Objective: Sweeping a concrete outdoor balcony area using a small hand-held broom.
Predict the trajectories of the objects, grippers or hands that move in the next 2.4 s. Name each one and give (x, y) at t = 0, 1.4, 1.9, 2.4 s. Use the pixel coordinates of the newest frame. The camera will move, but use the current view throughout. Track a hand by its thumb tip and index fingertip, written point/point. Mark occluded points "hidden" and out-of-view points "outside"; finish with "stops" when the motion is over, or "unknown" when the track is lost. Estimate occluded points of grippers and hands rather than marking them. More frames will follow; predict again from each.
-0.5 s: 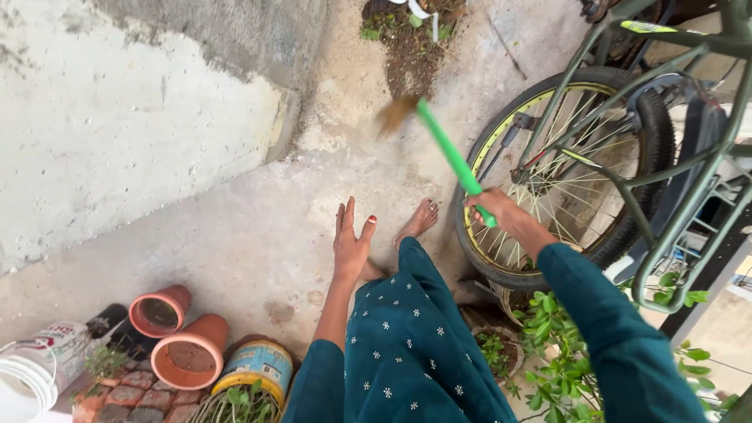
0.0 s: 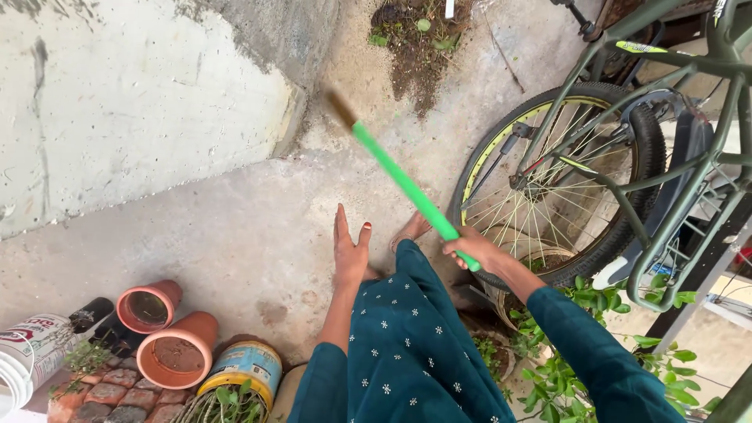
small broom with green handle: (397, 175) (381, 217) (437, 143) (488, 40)
left hand: (367, 226)/(338, 205) (379, 227)/(351, 203) (409, 201)/(384, 178) (402, 185)/(382, 162)
right hand: (444, 247)/(442, 239) (432, 254)/(426, 242) (479, 212)/(477, 197) (489, 157)/(491, 146)

